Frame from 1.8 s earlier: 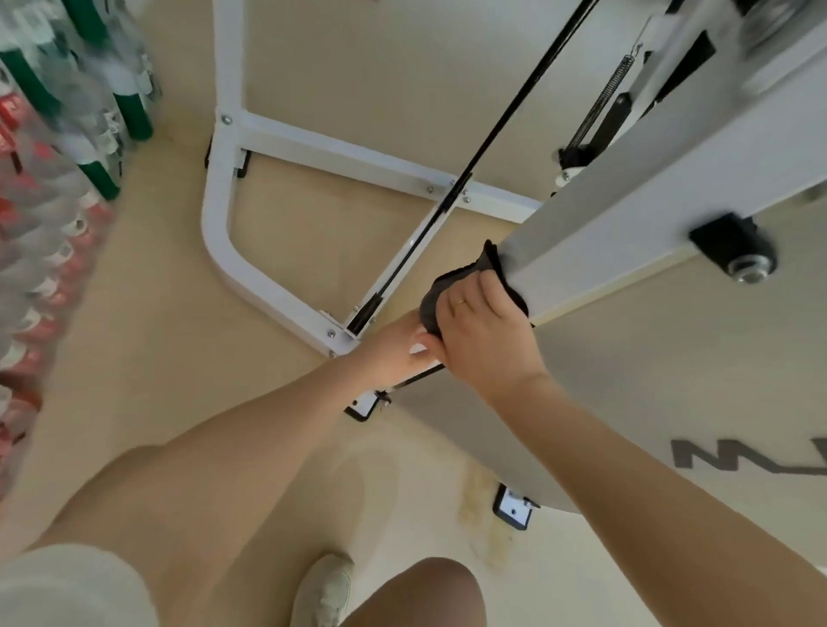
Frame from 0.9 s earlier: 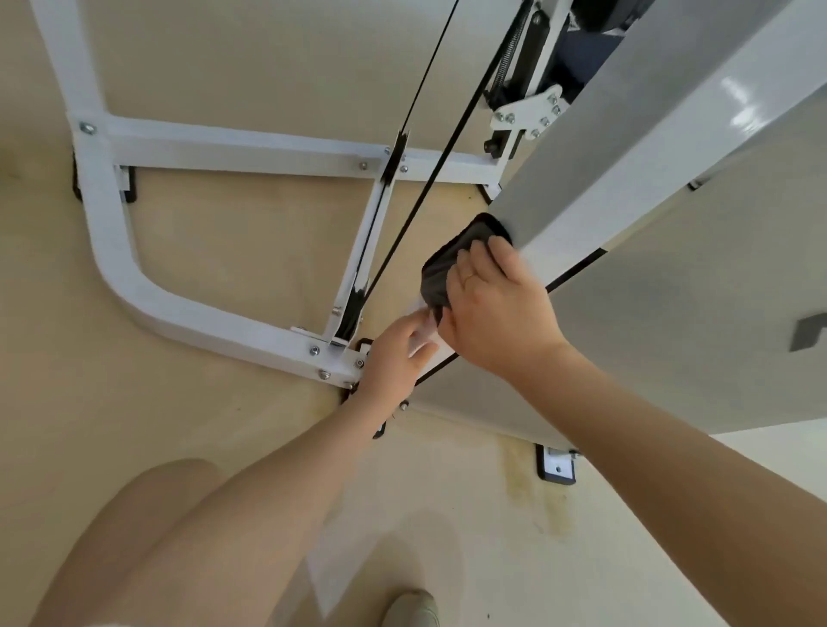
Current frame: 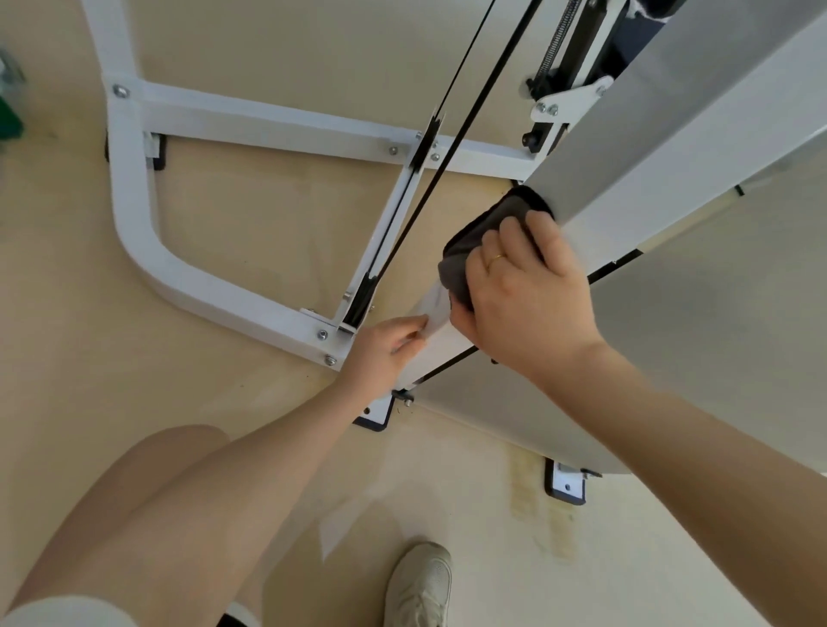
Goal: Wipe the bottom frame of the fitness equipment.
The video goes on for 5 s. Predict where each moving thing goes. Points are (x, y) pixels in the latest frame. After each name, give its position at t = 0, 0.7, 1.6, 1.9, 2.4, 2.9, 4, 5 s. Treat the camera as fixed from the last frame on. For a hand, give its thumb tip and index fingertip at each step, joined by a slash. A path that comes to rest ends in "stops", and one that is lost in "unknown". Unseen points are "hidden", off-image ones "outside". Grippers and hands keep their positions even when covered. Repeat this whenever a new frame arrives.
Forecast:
dark gray cleaning cloth with black trim: (488, 240) (393, 349) (375, 360) (401, 346) (379, 360) (434, 315) (481, 281) (354, 357)
left hand: (422, 338)/(428, 315) (339, 399)/(336, 359) (312, 384)/(327, 345) (321, 378)/(345, 340) (320, 377)/(339, 339) (380, 390)/(394, 348) (383, 387)/(404, 343) (295, 408)/(298, 373)
right hand: (470, 275)/(510, 278) (398, 382)/(390, 356) (380, 390)/(378, 368) (389, 379)/(391, 335) (376, 389)/(373, 356) (421, 353)/(423, 312) (454, 316)/(472, 274) (356, 365)/(355, 347)

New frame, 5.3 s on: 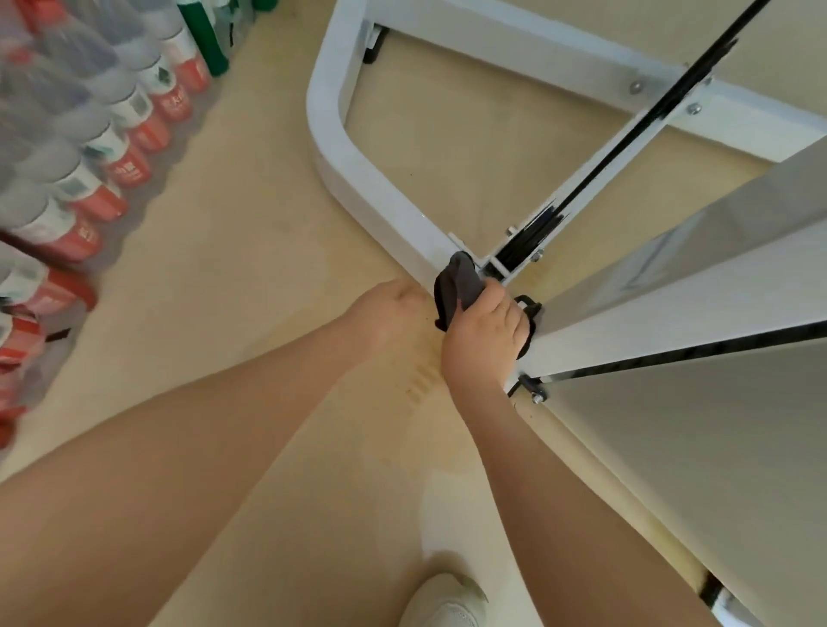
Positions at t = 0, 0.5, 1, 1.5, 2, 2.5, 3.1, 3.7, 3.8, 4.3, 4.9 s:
dark gray cleaning cloth with black trim: (473, 295) (516, 306) (490, 307) (483, 311) (473, 306) (442, 270) (428, 244) (422, 229) (421, 216) (390, 195) (391, 197)
left hand: (422, 288)/(425, 288) (510, 292)/(526, 291) (426, 244)/(453, 231) (406, 255)/(442, 226) (402, 251)/(444, 225) (365, 216)/(409, 188) (360, 218)/(409, 187) (361, 208)/(400, 175) (363, 206)/(398, 172) (329, 194)/(363, 160) (317, 188)/(361, 159)
right hand: (473, 305)/(490, 281) (483, 326)/(520, 299) (470, 299)/(524, 297) (467, 319)/(500, 282) (468, 322)/(492, 282) (432, 287)/(463, 258) (359, 258)/(410, 219) (388, 226)/(407, 200) (394, 209)/(411, 184) (366, 189)/(392, 164) (359, 216)/(369, 177)

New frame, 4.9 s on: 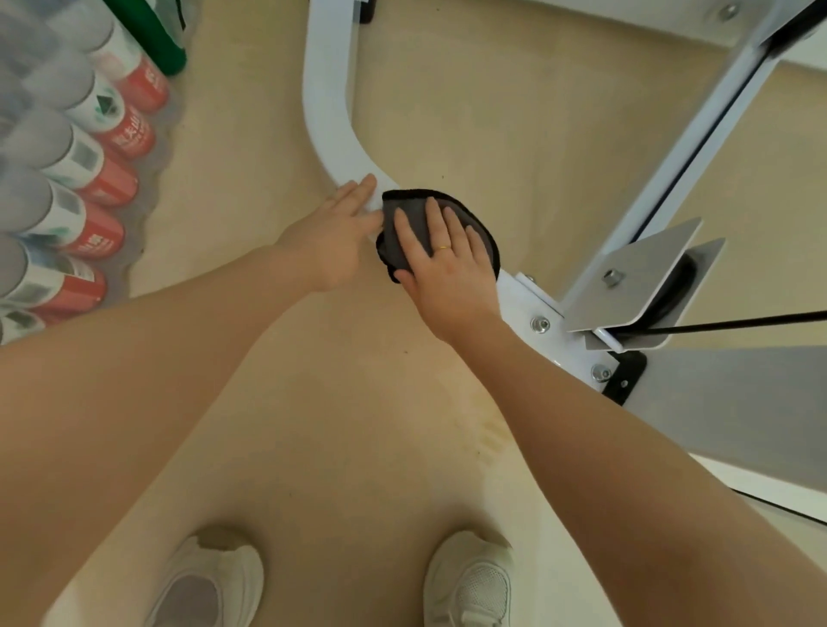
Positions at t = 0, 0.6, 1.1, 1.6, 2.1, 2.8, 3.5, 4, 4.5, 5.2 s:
dark gray cleaning cloth with black trim: (437, 235) (424, 245) (436, 254) (433, 249) (433, 244) (369, 194) (340, 155) (320, 93) (320, 77) outside
left hand: (340, 237)/(390, 187) (324, 273)/(343, 210) (356, 270)/(384, 204) (362, 261)/(394, 199) (306, 271)/(332, 191) (281, 171)/(317, 109) (291, 99)/(327, 73) (281, 71)/(295, 48) (316, 0)/outside outside
right hand: (398, 266)/(404, 210) (419, 284)/(386, 259) (425, 287)/(428, 216) (411, 271)/(425, 205) (405, 268)/(417, 205) (343, 209)/(365, 148) (307, 167)/(339, 109) (303, 75)/(345, 52) (305, 42)/(328, 9) outside

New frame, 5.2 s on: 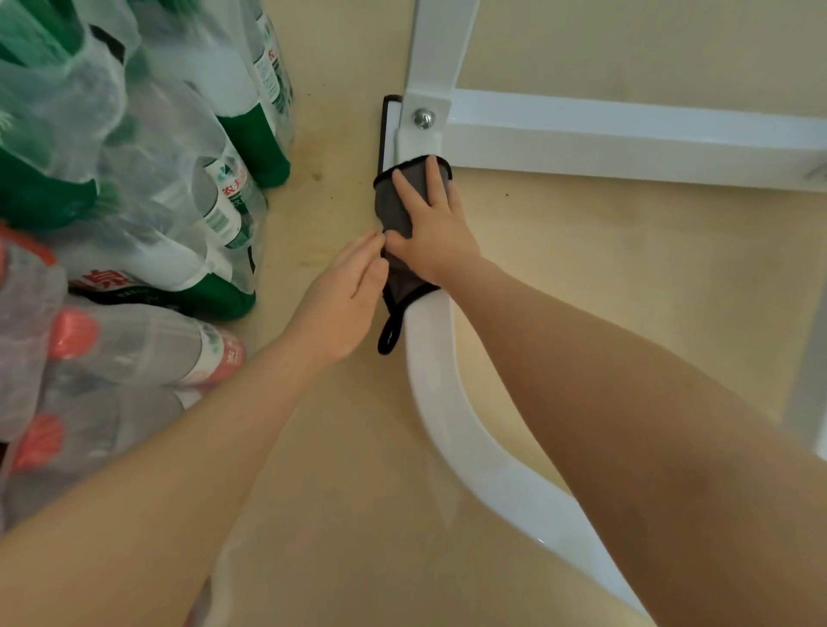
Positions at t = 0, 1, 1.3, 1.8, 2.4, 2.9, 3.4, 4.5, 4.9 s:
dark gray cleaning cloth with black trim: (412, 235) (415, 252) (445, 413) (489, 481) (553, 526) (570, 548) (590, 555) outside outside
left hand: (380, 258)/(381, 227) (352, 313)/(352, 283) (355, 311)/(386, 262) (419, 325)/(423, 272) (458, 397)/(435, 331) (509, 453)/(486, 402) (524, 500)/(487, 408) (583, 550)/(612, 492) (584, 551)/(613, 493)
right hand: (385, 227)/(396, 167) (378, 247)/(392, 246) (414, 442)/(430, 430) (477, 527)/(455, 499) (509, 532)/(567, 472) (529, 561)/(555, 478) (561, 567)/(577, 494) outside/(737, 606) outside

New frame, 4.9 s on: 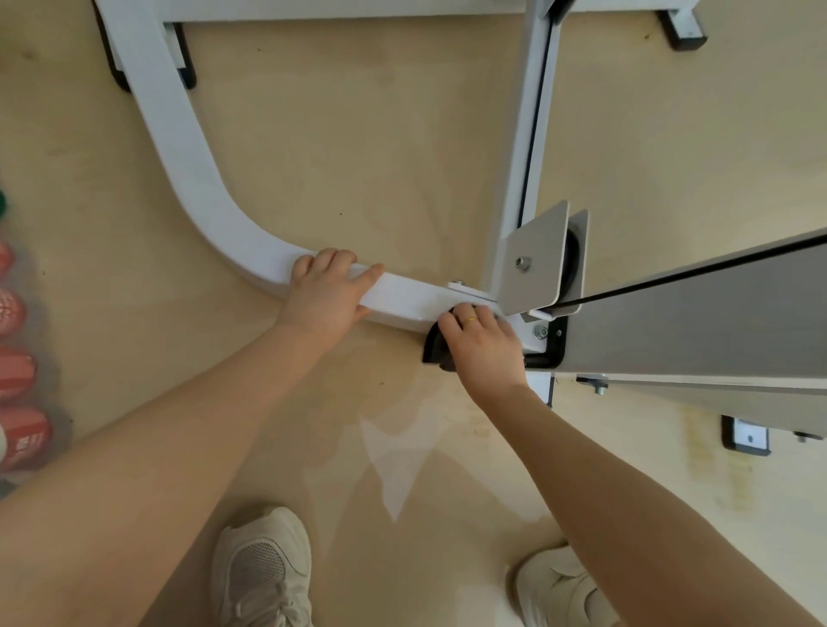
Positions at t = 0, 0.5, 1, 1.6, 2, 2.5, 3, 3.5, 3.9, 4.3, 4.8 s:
dark gray cleaning cloth with black trim: (455, 340) (454, 275) (449, 265) (397, 253) (390, 245) (520, 227) (517, 233) (516, 250) (521, 368) (560, 310) (585, 252)
left hand: (369, 297)/(379, 252) (368, 296)/(380, 252) (451, 250)/(459, 207) (355, 241)/(364, 247) (383, 225)/(405, 221) (402, 299)/(394, 252) (407, 296)/(396, 257) (409, 301)/(392, 258) (436, 298)/(421, 262) (546, 288)/(563, 247) (542, 285)/(556, 260)
right hand: (468, 376)/(457, 338) (512, 254)/(500, 249) (468, 229)/(456, 228) (458, 192)/(475, 204) (359, 312)/(377, 246) (501, 255)/(487, 245) (486, 281)/(483, 276) (495, 295)/(489, 290) (540, 353)/(544, 354) (612, 259)/(567, 258) (593, 234)/(582, 208)

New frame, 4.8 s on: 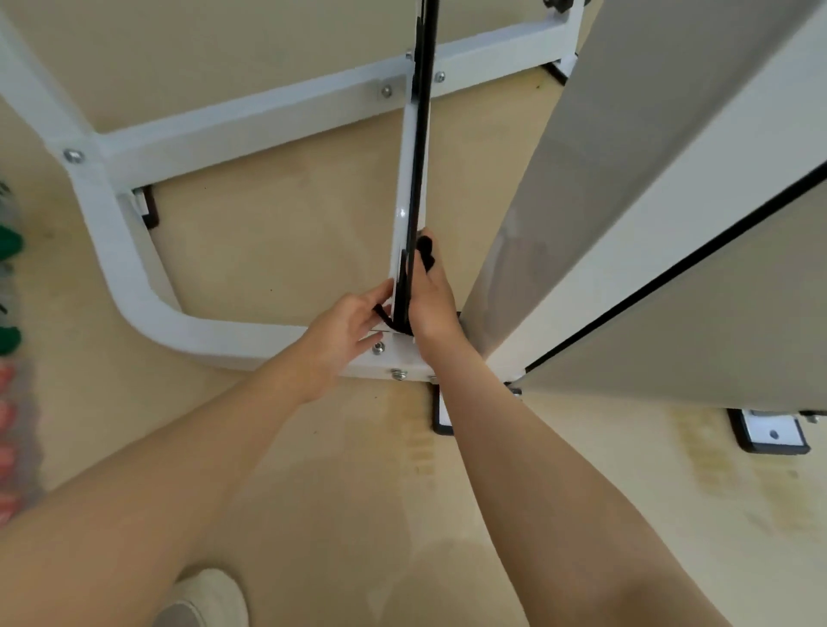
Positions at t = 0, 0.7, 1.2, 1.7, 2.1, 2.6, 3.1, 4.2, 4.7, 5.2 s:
dark gray cleaning cloth with black trim: (424, 265) (425, 335) (425, 328) (428, 329) (413, 385) (381, 274) (385, 269) (363, 358) (369, 367) (369, 377)
left hand: (371, 300)/(396, 278) (372, 307)/(398, 278) (370, 309)/(395, 277) (374, 306)/(398, 277) (332, 329)/(356, 320) (310, 324)/(331, 315) (323, 350)/(337, 319) (318, 351)/(310, 324) (314, 353)/(309, 327) (308, 354)/(309, 327)
right hand: (413, 247)/(415, 230) (419, 308)/(408, 295) (421, 303)/(420, 284) (434, 311)/(419, 308) (435, 343)/(423, 359) (368, 324)/(364, 318) (377, 319)/(379, 297) (381, 394)/(351, 349) (382, 398)/(360, 352) (373, 401)/(358, 356)

